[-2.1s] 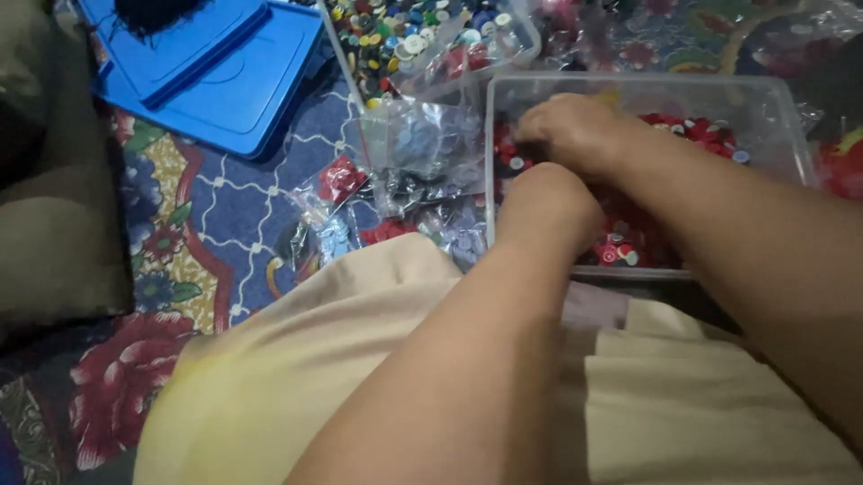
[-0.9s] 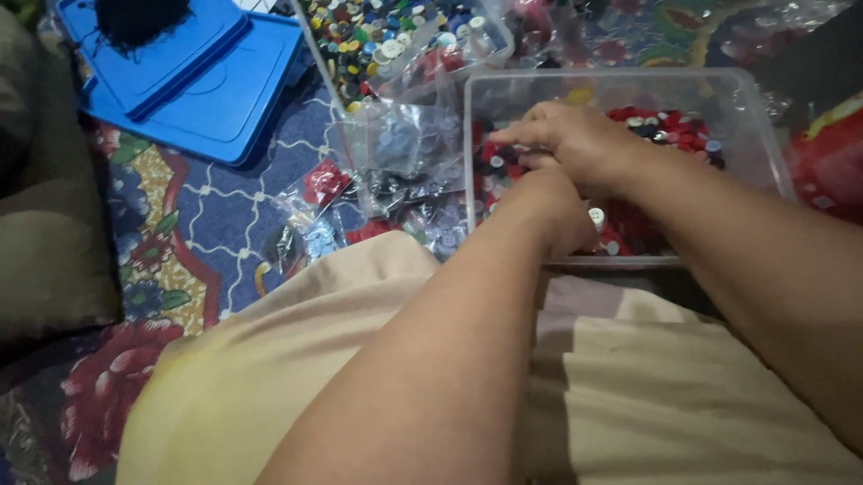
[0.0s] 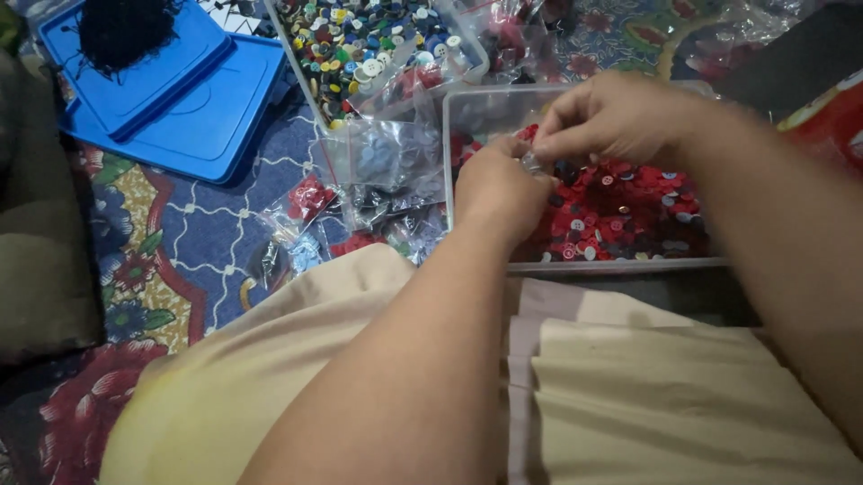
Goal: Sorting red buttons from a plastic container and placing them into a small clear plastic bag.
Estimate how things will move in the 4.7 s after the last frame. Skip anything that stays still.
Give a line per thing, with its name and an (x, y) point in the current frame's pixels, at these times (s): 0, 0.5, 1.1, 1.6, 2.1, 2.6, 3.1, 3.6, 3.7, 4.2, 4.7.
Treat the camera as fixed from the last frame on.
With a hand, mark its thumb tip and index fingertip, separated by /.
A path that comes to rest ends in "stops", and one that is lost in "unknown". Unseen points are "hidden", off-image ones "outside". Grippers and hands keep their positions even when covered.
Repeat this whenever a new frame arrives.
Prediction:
small clear plastic bag: (534, 163) (541, 158) (554, 149) (590, 170) (557, 142) stops
small white button: hidden hidden hidden hidden hidden hidden hidden (627, 141) (627, 141) (615, 130) (602, 118)
left hand: (543, 187)/(528, 160) (555, 171)/(525, 158) (570, 169)/(553, 149) (575, 185)/(566, 171) (564, 161)/(550, 158) (561, 167)/(539, 157) (560, 174)/(534, 157) (560, 173)/(534, 158) (560, 171)/(540, 158) (562, 169)/(533, 151) (562, 166)/(529, 151)
right hand: (545, 155)/(542, 159) (591, 170)/(585, 161) (569, 159)/(571, 161) (608, 183)/(603, 156) (665, 116)/(652, 97) (625, 158)/(623, 149) (610, 138)/(612, 138) (660, 117)/(641, 96) (652, 144)/(633, 125) (607, 160)/(608, 154) (611, 108)/(601, 108)

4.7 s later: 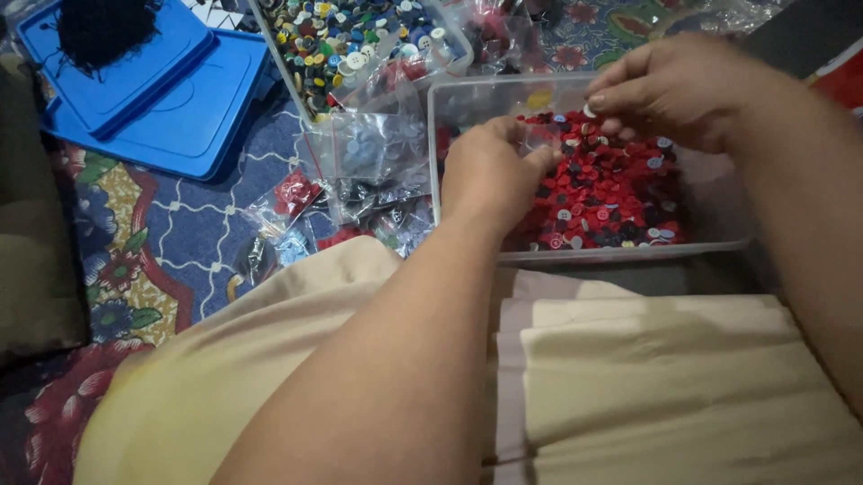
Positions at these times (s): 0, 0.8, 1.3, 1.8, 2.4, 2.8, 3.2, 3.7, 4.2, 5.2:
small clear plastic bag: (541, 137) (546, 139) (543, 141) (524, 144) (524, 147) (526, 148) (528, 148) (533, 149) (535, 151) (530, 146)
left hand: (550, 156)/(518, 143) (556, 157)/(526, 143) (552, 161)/(522, 148) (524, 151)/(508, 146) (522, 149)/(507, 147) (526, 163)/(509, 151) (531, 165)/(510, 153) (538, 170)/(519, 154) (540, 172)/(524, 158) (530, 160)/(511, 148)
right hand: (599, 99)/(589, 100) (643, 123)/(632, 106) (629, 141)/(624, 137) (598, 134)/(589, 123) (578, 151)/(569, 143) (597, 136)/(593, 127) (589, 134)/(584, 132) (575, 117)/(573, 128) (549, 141)/(552, 150) (577, 233)/(575, 219)

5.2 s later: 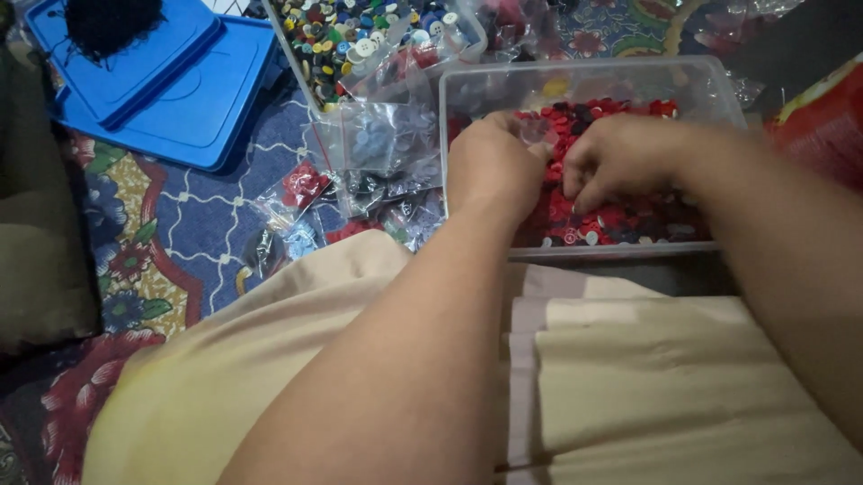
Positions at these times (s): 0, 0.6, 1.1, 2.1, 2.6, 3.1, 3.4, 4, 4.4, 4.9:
small clear plastic bag: (537, 135) (550, 142) (541, 142) (543, 144) (547, 149) (549, 153) (553, 152) (572, 151) (556, 141) (548, 139)
left hand: (537, 149)/(517, 137) (556, 166)/(537, 149) (547, 164)/(527, 148) (545, 159)/(528, 150) (548, 176)/(533, 153) (550, 175)/(539, 162) (554, 177)/(540, 162) (573, 177)/(565, 156) (558, 166)/(541, 154) (551, 160)/(527, 144)
right hand: (585, 224)/(583, 210) (576, 131)/(573, 135) (604, 231)/(619, 226) (589, 259)/(618, 240) (612, 167)/(629, 183) (631, 145)/(637, 167) (599, 165)/(594, 147) (597, 147)/(602, 151) (619, 216)/(623, 231) (646, 184)/(635, 179)

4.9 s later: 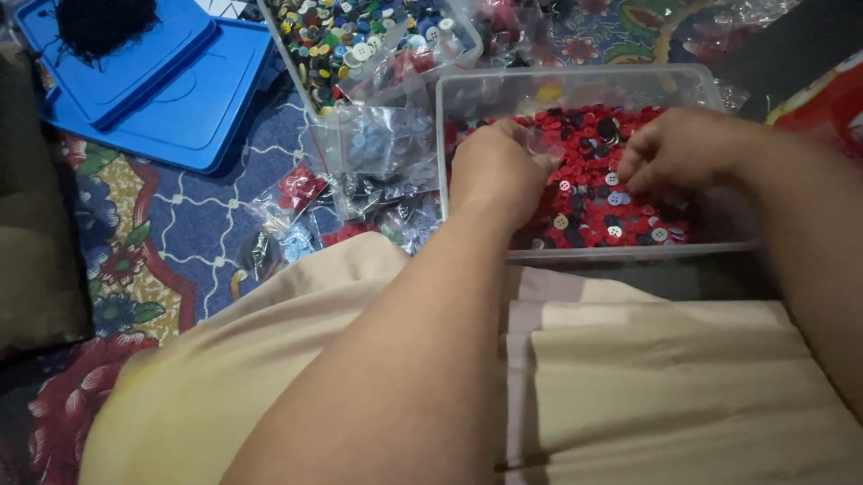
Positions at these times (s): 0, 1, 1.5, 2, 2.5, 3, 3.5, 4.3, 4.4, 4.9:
small clear plastic bag: (545, 145) (553, 150) (538, 154) (509, 117) (523, 126) (538, 133) (544, 140) (549, 149) stops
left hand: (547, 166)/(523, 150) (550, 173)/(539, 157) (539, 175)/(538, 170) (512, 127)/(495, 116) (528, 129)/(509, 130) (540, 150)/(517, 134) (544, 160)/(534, 149) (545, 171)/(540, 157) (546, 170)/(536, 156) (550, 164)/(535, 152)
right hand: (638, 191)/(628, 186) (611, 157)/(615, 162) (627, 134)/(616, 118) (530, 239)/(500, 218) (654, 181)/(650, 175) (626, 172)/(645, 185) (617, 186)/(623, 192) (572, 130)/(567, 135) (573, 131)/(565, 136) (600, 152)/(605, 148)

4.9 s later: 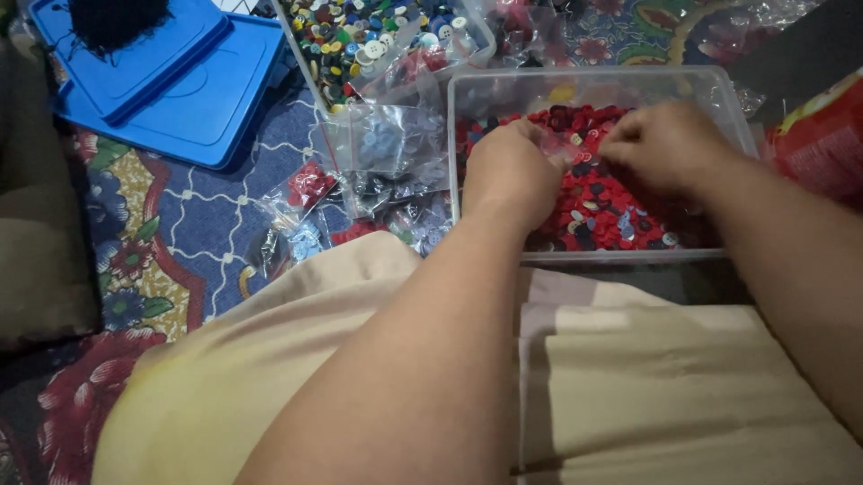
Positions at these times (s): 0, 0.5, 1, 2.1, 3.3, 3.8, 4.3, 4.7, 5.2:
small clear plastic bag: (558, 147) (553, 150) (548, 151) (551, 154) (560, 162) (560, 163) (564, 168) (546, 143) (544, 140)
round whitish button: (669, 238) (669, 238) (669, 238) (669, 238) (669, 238) (625, 203) (575, 162) hidden hidden
left hand: (558, 166)/(543, 153) (557, 168)/(543, 159) (544, 169)/(532, 158) (546, 169)/(528, 153) (557, 182)/(547, 166) (562, 180)/(544, 168) (567, 187)/(551, 169) (539, 155)/(540, 151) (540, 152)/(524, 137)
right hand: (608, 154)/(612, 150) (585, 137)/(576, 136) (597, 209)/(584, 208) (591, 227)/(591, 222) (612, 177)/(598, 167) (667, 255)/(685, 246) (589, 163)/(587, 171) (633, 204)/(629, 153) (633, 174)/(629, 143)

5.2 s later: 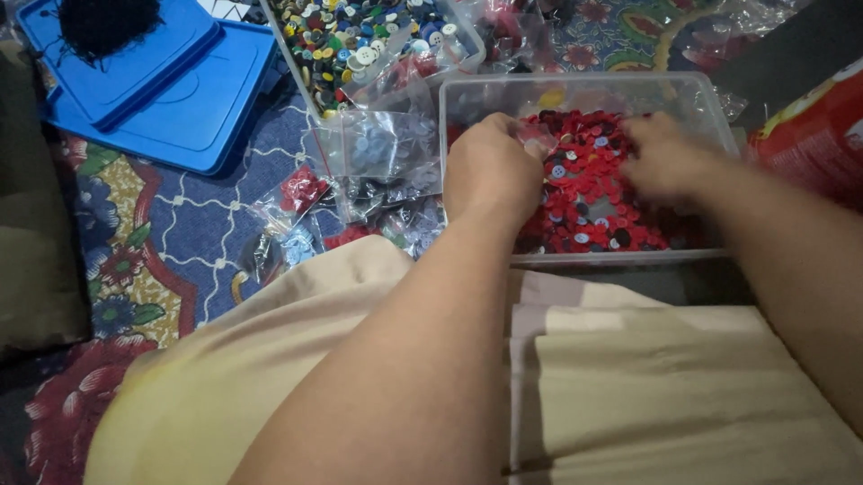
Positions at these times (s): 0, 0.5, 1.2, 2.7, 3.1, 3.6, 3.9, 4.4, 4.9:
small clear plastic bag: (535, 140) (532, 141) (544, 150) (547, 154) (552, 158) (553, 157) (557, 160) (554, 162) (538, 166)
left hand: (531, 152)/(515, 137) (528, 154)/(513, 143) (550, 161)/(529, 153) (551, 158)/(536, 163) (550, 169)/(538, 161) (553, 170)/(538, 158) (552, 172)/(539, 158) (555, 177)/(540, 164) (536, 143)/(532, 147)
right hand: (625, 173)/(620, 143) (587, 208)/(566, 217) (610, 161)/(606, 149) (609, 135)/(601, 136) (570, 134)/(561, 134) (608, 163)/(606, 153) (600, 175)/(602, 176) (572, 148)/(568, 156) (615, 220)/(613, 215)

